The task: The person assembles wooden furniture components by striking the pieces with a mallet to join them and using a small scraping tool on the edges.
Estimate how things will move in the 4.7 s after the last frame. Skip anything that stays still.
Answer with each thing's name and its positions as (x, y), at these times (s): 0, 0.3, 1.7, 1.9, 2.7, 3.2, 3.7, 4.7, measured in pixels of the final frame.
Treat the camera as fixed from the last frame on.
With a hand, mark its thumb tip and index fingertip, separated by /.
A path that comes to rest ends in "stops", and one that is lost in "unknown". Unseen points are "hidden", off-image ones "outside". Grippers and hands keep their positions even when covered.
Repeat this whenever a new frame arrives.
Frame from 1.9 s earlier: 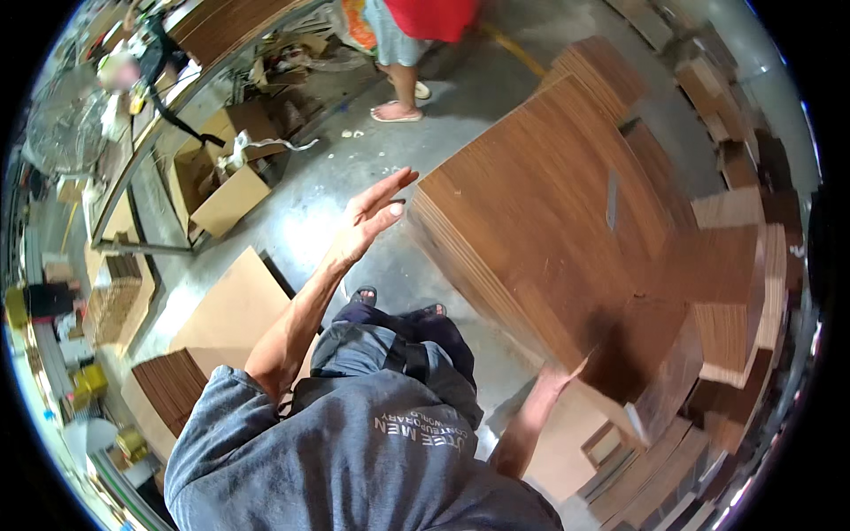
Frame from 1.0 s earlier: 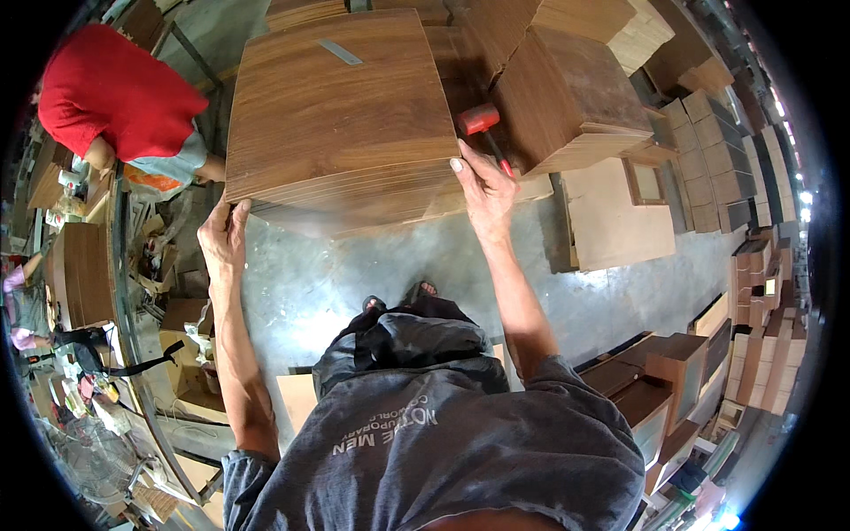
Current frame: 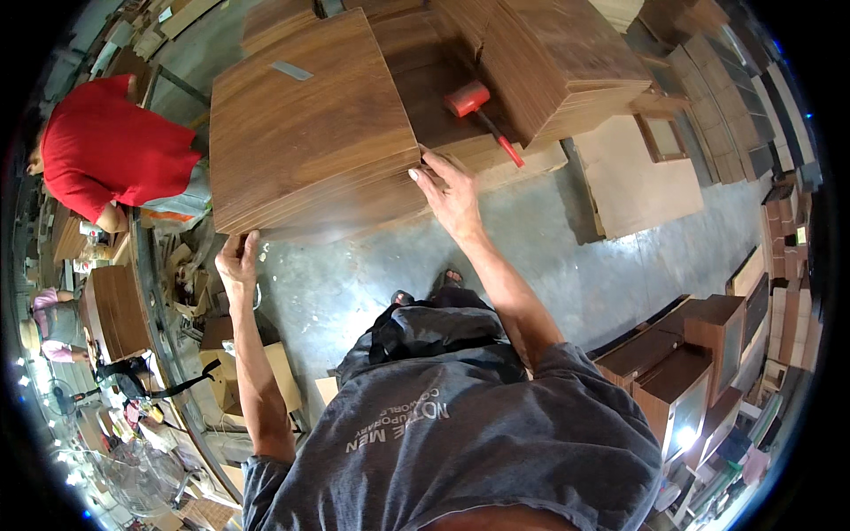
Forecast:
left hand: (254, 232)/(250, 234) (252, 232)/(246, 235) (236, 233)/(230, 237) (265, 242)/(264, 239) (349, 357)/(351, 354) (356, 350)/(357, 352) (407, 331)/(399, 334) (312, 305)/(301, 305)
right hand: (413, 172)/(421, 154) (417, 169)/(425, 152) (442, 146)/(439, 126) (449, 160)/(448, 142) (498, 250)/(498, 252) (492, 178)/(489, 173) (484, 141)/(487, 127) (484, 170)/(484, 168)

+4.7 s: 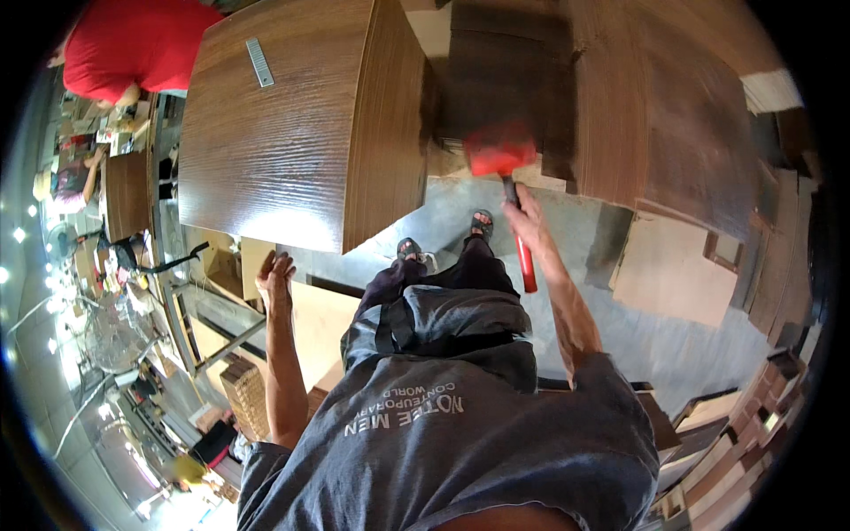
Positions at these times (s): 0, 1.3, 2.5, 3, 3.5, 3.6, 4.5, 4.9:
red rubber mallet: (503, 165) (481, 210) (535, 178) (516, 190) (467, 232) (476, 223) (553, 141) (463, 244)
left hand: (284, 257)/(278, 248) (246, 197)/(243, 179) (253, 193)/(246, 172) (254, 190)/(244, 165) (267, 193)/(253, 178) (272, 190)/(256, 177) (281, 189)/(263, 174) (311, 183)/(298, 168)
right hand: (506, 202)/(510, 198) (458, 230)/(459, 221) (425, 242)/(433, 242) (435, 235)/(448, 227) (422, 251)/(434, 240) (417, 250)/(428, 239) (405, 232)/(415, 227) (453, 239)/(456, 228)

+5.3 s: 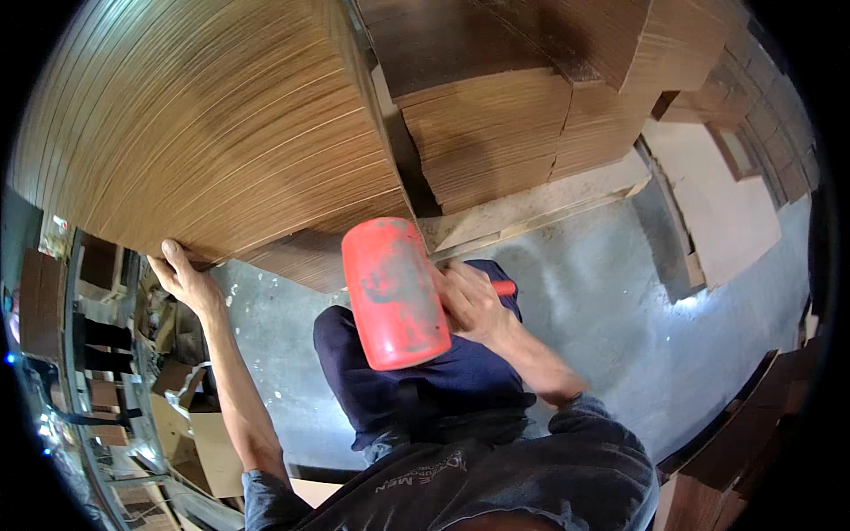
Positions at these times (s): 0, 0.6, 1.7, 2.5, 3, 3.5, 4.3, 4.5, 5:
red rubber mallet: (402, 292) (396, 274) (499, 174) (487, 137) (478, 129) (473, 94) (490, 7) outside outside
left hand: (166, 243)/(155, 230) (163, 249)/(150, 241) (180, 241)/(164, 226) (181, 239)/(170, 223) (170, 238)/(157, 218) (146, 221)/(134, 204) (96, 203)/(88, 182) (72, 187)/(70, 165) (71, 189)/(71, 165)
right hand: (430, 294)/(426, 265) (426, 283)/(424, 249) (497, 214)/(486, 215) (482, 174)/(475, 192) (476, 167)/(474, 186) (475, 135)/(470, 159) (481, 52)/(465, 70) outside outside

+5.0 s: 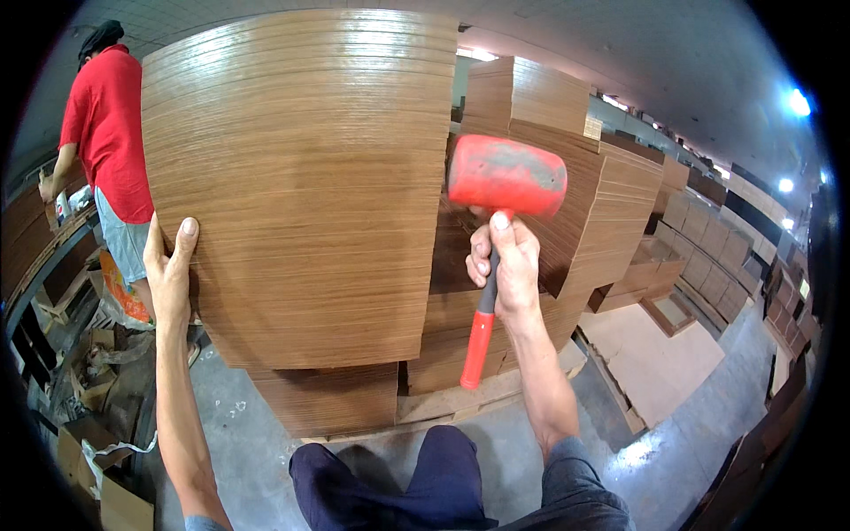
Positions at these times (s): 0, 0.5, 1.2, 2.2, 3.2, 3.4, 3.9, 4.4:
red rubber mallet: (506, 190) (524, 133) (506, 252) (447, 357) (382, 392) (386, 392) (358, 399) (280, 430)
left hand: (188, 220)/(178, 196) (178, 171)/(163, 144) (175, 217)/(180, 206) (194, 275)/(203, 261) (202, 313)/(208, 288) (206, 316)/(208, 287) (314, 439)/(299, 418) (297, 442)/(296, 437)
right hand: (502, 212)/(482, 224) (520, 153)/(495, 162) (478, 286)/(486, 275) (430, 388)/(452, 355) (392, 418)/(401, 392) (385, 417)/(393, 396) (356, 423)/(366, 402) (390, 420)/(403, 376)

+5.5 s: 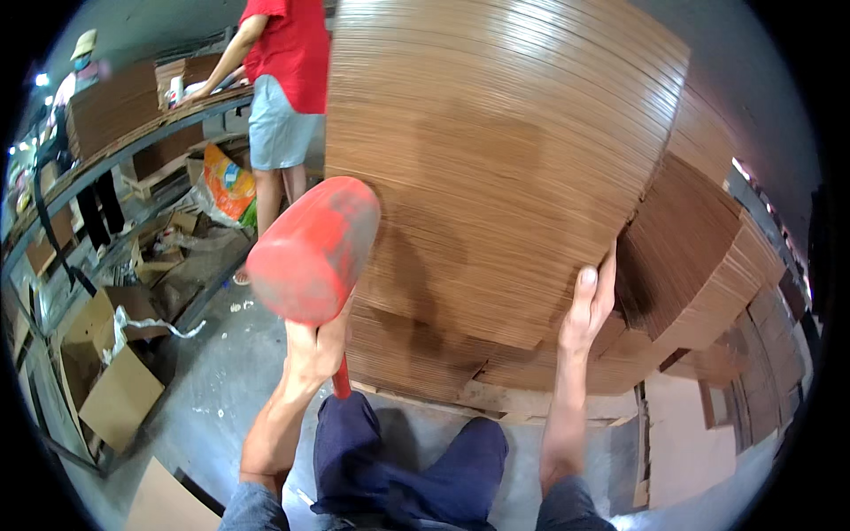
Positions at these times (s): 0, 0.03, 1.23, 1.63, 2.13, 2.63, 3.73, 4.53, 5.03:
red rubber mallet: (315, 256) (316, 259) (457, 260) (345, 174) (325, 143) (308, 115) (519, 206) (472, 259) (475, 302)
left hand: (344, 279)/(348, 292) (345, 281)/(350, 294) (446, 315)/(459, 286) (379, 207)/(378, 198) (356, 180)/(356, 171) (349, 134)/(346, 131) (502, 270)/(511, 250) (463, 317)/(468, 303) (467, 358)/(468, 333)
right hand: (588, 267)/(607, 234) (593, 259)/(611, 226) (599, 244)/(604, 209) (600, 246)/(602, 210) (598, 244)/(601, 210) (601, 245)/(602, 211) (591, 244)/(603, 207) (565, 285)/(582, 248) (562, 285)/(581, 251)

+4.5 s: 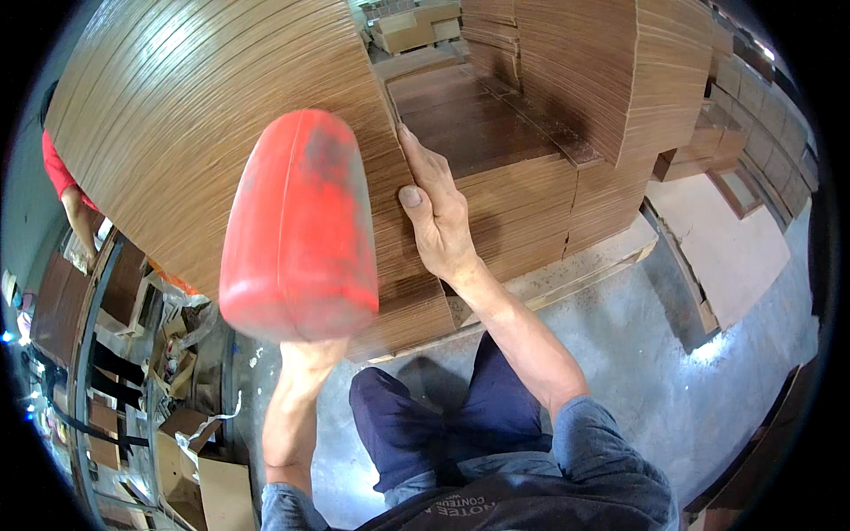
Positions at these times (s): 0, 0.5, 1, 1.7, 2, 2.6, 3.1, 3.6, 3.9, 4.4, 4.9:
red rubber mallet: (300, 232) (345, 260) (336, 289) (322, 321) (352, 322) (352, 391) (387, 359) (498, 351) (517, 273) (498, 245) (495, 240)
left hand: (331, 289)/(326, 273) (373, 318)/(360, 294) (353, 325)/(356, 330) (353, 327)/(357, 349) (381, 352)/(371, 331) (414, 384)/(401, 365) (420, 375)/(410, 359) (342, 373)/(326, 354) (206, 309)/(196, 295) (208, 290)/(217, 275) (211, 290)/(226, 280)
right hand: (404, 191)/(406, 135) (403, 193)/(404, 139) (410, 237)/(420, 183) (418, 253)/(423, 200) unknown

